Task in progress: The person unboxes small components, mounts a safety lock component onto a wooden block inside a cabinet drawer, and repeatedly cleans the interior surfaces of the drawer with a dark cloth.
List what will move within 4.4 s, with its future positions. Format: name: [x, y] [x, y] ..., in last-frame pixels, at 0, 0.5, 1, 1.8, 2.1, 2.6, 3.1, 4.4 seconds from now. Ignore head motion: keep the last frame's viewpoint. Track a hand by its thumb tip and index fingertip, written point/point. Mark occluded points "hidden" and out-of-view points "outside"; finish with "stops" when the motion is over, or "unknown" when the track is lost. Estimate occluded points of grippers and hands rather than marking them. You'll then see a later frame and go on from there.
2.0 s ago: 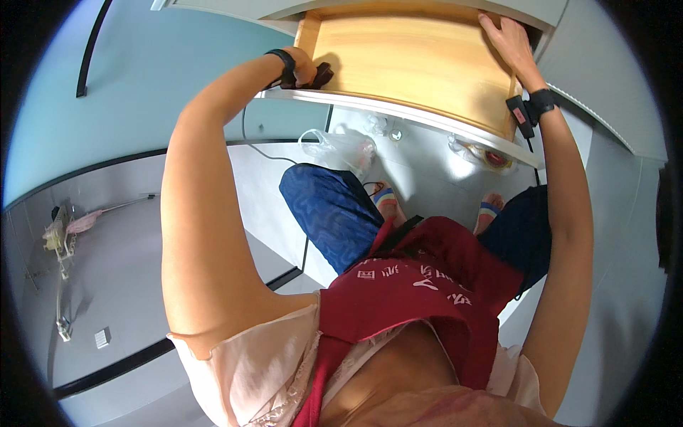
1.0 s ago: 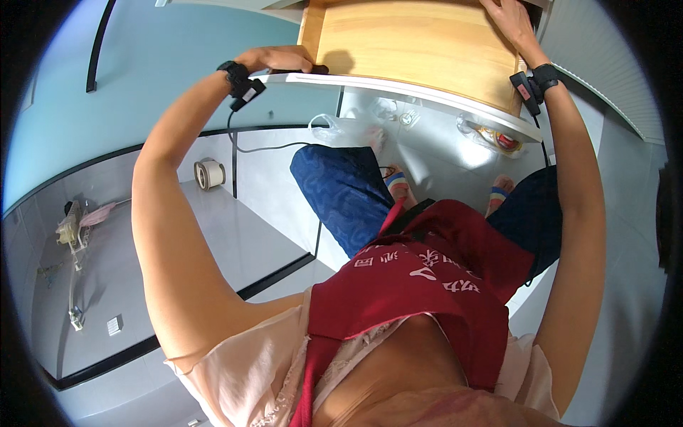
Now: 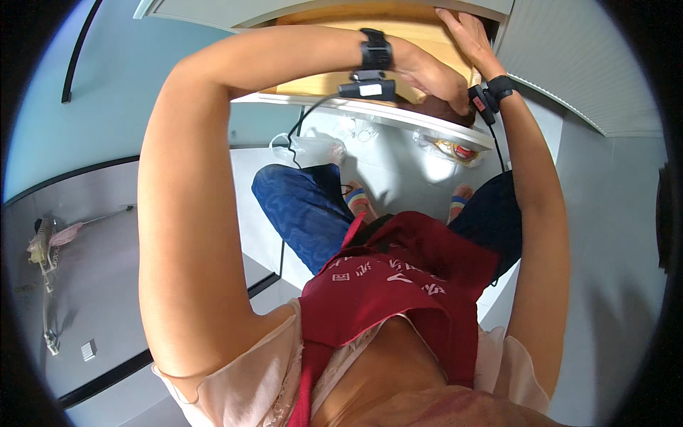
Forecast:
dark brown cloth: [440, 110] [442, 107] [461, 54] [321, 52] [436, 81] [418, 102] [302, 82] [395, 86]
left hand: [475, 116]/[463, 124] [459, 114]/[461, 111] [470, 39]/[469, 33] [345, 38]/[345, 30] [453, 73]/[463, 63] [386, 102]/[419, 117] [294, 84]/[302, 82] [394, 101]/[408, 87]
right hand: [447, 14]/[454, 16] [445, 15]/[454, 19] [448, 15]/[456, 12] [449, 18]/[460, 18] [452, 22]/[467, 25] [460, 22]/[467, 15] [457, 22]/[462, 14] [456, 20]/[458, 12]

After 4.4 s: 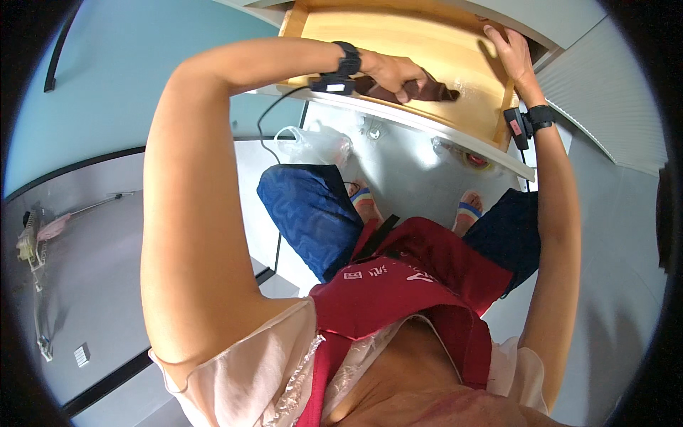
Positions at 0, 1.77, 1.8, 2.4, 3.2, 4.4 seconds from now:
dark brown cloth: [414, 89] [388, 91] [382, 89] [319, 4] [399, 173] [430, 183]
left hand: [413, 105]/[427, 91] [379, 97]/[391, 102] [369, 94]/[382, 100] [278, 19]/[289, 10] [370, 202]/[382, 203] [231, 249]/[229, 233]
right hand: [488, 28]/[487, 19] [492, 33]/[491, 24] [495, 34]/[493, 26] [474, 33]/[471, 24] [475, 71]/[463, 43] [363, 169]/[349, 145]

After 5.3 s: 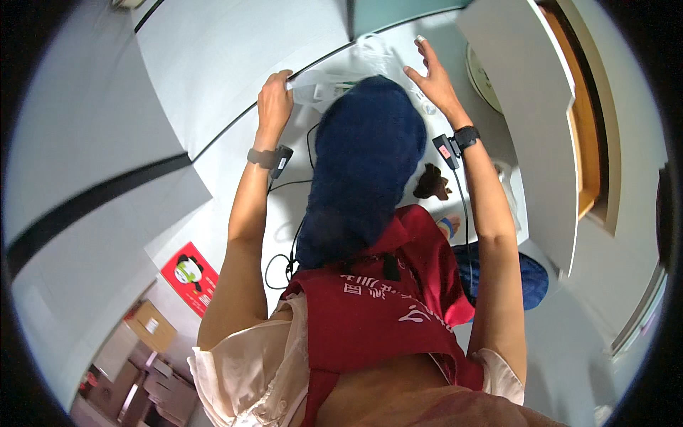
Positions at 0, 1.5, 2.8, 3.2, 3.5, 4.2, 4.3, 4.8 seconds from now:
translucent plastic bag with green and white items: [336, 77] [424, 78] [422, 163] [422, 150] [416, 144] [425, 147] [435, 141] [466, 156]
left hand: [290, 88]/[291, 71] [459, 76]/[474, 47] [445, 170]/[460, 179] [460, 159]/[467, 157] [453, 141]/[456, 134] [474, 169]/[474, 163] [473, 160]/[476, 147] [466, 195]/[495, 162]
right hand: [406, 68]/[423, 40] [497, 73]/[505, 53] [449, 154]/[459, 140] [436, 156]/[454, 139] [434, 158]/[461, 139] [439, 156]/[458, 140] [441, 160]/[457, 143] [512, 194]/[565, 168]

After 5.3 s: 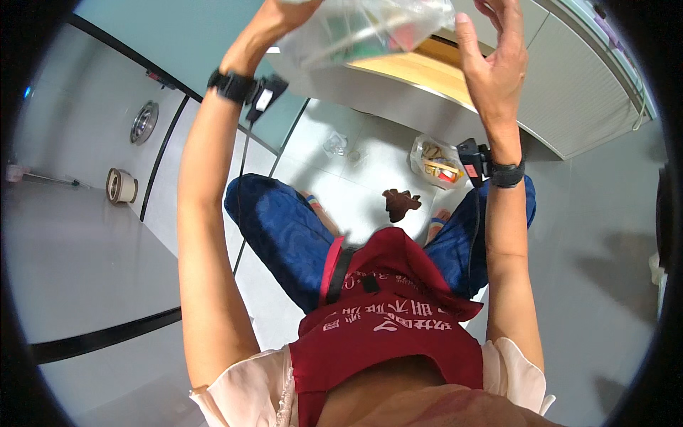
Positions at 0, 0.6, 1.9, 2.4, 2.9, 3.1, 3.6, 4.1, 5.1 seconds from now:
translucent plastic bag with green and white items: [357, 32] [358, 50] [364, 50] [352, 44] [366, 50] [364, 51] [361, 50] [374, 56] [346, 50]
left hand: outside [352, 39]/[358, 27] [343, 28]/[353, 13] [346, 22]/[342, 23] [360, 29]/[361, 28] [364, 31]/[367, 33] [358, 16]/[361, 24] [353, 36]/[353, 25] [340, 50]/[344, 28]
right hand: [463, 26]/outside [432, 43]/[442, 16] [350, 39]/[349, 10] [357, 31]/outside [370, 27]/outside [370, 27]/outside [355, 22]/outside [416, 57]/[410, 34] [469, 60]/[472, 39]

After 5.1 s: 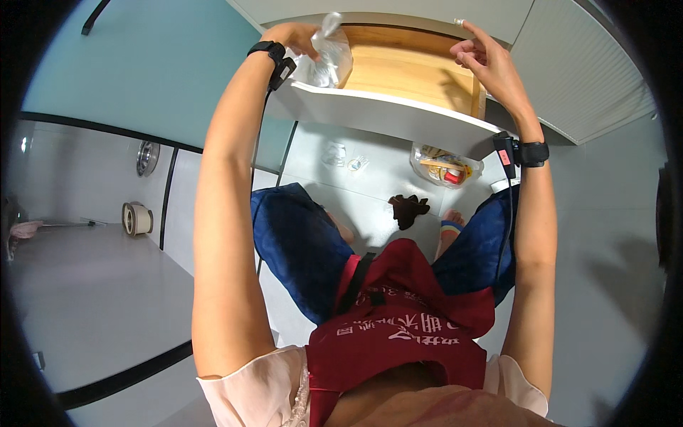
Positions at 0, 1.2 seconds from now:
left hand: [315, 62]/[316, 33] [299, 62]/[282, 67]
right hand: [462, 51]/[460, 22] [470, 54]/[462, 40]

